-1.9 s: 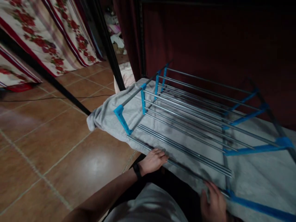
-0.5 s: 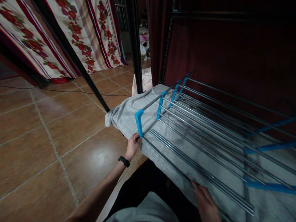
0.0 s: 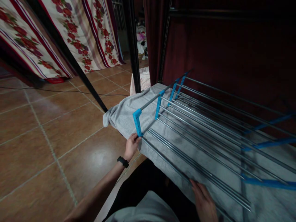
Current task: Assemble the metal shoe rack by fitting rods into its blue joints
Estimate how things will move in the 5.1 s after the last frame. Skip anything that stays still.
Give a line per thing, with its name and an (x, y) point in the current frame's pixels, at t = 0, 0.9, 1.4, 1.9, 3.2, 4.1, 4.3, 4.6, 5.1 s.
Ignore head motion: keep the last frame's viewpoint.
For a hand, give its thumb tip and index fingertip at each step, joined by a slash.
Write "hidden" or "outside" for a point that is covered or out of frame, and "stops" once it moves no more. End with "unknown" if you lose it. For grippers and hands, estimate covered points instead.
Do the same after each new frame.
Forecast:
chrome metal rod: hidden hidden hidden hidden hidden hidden (187, 155) (186, 154) (201, 174)

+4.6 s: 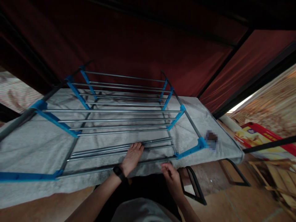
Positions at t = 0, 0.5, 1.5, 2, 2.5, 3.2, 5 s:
chrome metal rod: (126, 150) (136, 159) (139, 176) (135, 170) (134, 166) (134, 165) (112, 176)
left hand: (138, 152)/(144, 150) (136, 161)/(147, 152) (138, 177)/(149, 168) (142, 170)/(147, 163) (142, 168)/(147, 161) (142, 167)/(148, 161) outside/(33, 182)
right hand: (164, 169)/(161, 168) (169, 157)/(167, 152) unknown

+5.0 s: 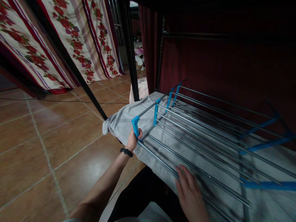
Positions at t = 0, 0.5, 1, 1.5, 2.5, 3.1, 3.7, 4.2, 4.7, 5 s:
chrome metal rod: (173, 172) (167, 168) (165, 165) (168, 164) (170, 166) (171, 170) (171, 167) stops
left hand: (135, 126)/(139, 136) (138, 126)/(139, 137) (137, 127)/(140, 137) (136, 127)/(141, 134) (137, 126)/(145, 133) (136, 126)/(144, 129) (139, 148)/(141, 145) stops
right hand: (178, 183)/(176, 169) (148, 152)/(145, 146) (142, 146)/(139, 140) (138, 140)/(137, 139) (140, 143)/(140, 141) (142, 145)/(141, 138) (155, 159)/(153, 154) stops

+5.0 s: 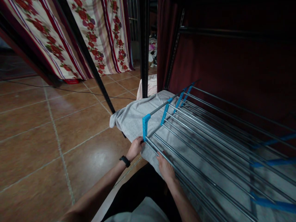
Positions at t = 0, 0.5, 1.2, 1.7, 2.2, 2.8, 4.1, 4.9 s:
chrome metal rod: (175, 169) (175, 169) (184, 176) (182, 173) (187, 175) (186, 174) (184, 173) (183, 173)
left hand: (144, 143)/(146, 144) (147, 142)/(145, 145) (143, 147)/(143, 144) (187, 187)/(193, 187) (191, 187)/(194, 188) (189, 187)/(193, 187) (189, 187)/(191, 185) (186, 203)/(205, 217)
right hand: (158, 157)/(157, 154) (158, 157)/(157, 154) (172, 171)/(168, 161) outside outside outside outside outside

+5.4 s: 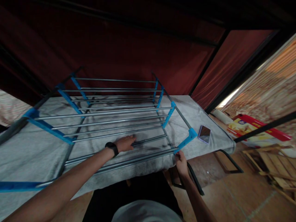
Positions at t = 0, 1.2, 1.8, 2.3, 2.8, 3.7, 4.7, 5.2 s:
chrome metal rod: (123, 147) (132, 138) (119, 160) (121, 164) (116, 165) (90, 207) (111, 160) (123, 146)
chrome metal rod: (121, 145) (121, 145) (121, 145) (121, 145) (121, 145) (121, 145) (153, 112) (163, 116)
left hand: (132, 147)/(137, 140) (129, 141)/(140, 135) (143, 158)/(145, 150) (142, 163)/(143, 156) (140, 165)/(140, 153) (126, 194)/(128, 187) (141, 157)/(142, 154) (136, 144)/(136, 146)
right hand: (176, 157)/(175, 152) (176, 155)/(176, 148) (190, 147)/(193, 139) (188, 149)/(192, 142) unknown

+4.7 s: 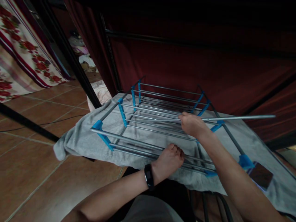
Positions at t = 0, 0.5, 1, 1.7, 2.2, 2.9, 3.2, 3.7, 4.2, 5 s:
chrome metal rod: (155, 147) (161, 141) (163, 141) stops
chrome metal rod: (200, 120) (221, 125) (169, 142) (164, 153) (162, 153) (164, 153) stops
left hand: (178, 157)/(179, 155) (171, 144)/(170, 146) (164, 147)/(166, 150) (152, 152)/(166, 146) (157, 154)/(166, 149) (160, 154)/(168, 149) (157, 154)/(168, 150) (157, 154)/(168, 151) (157, 156)/(166, 153) (156, 159)/(167, 155)
right hand: (184, 120)/(180, 121) (201, 124)/(189, 115) (169, 143)/(168, 139) (165, 155)/(163, 151) (169, 157)/(166, 154) (170, 158)/(167, 155) (190, 171)/(183, 160) (226, 175)/(233, 165) (221, 175)/(232, 164) (221, 176)/(232, 164)

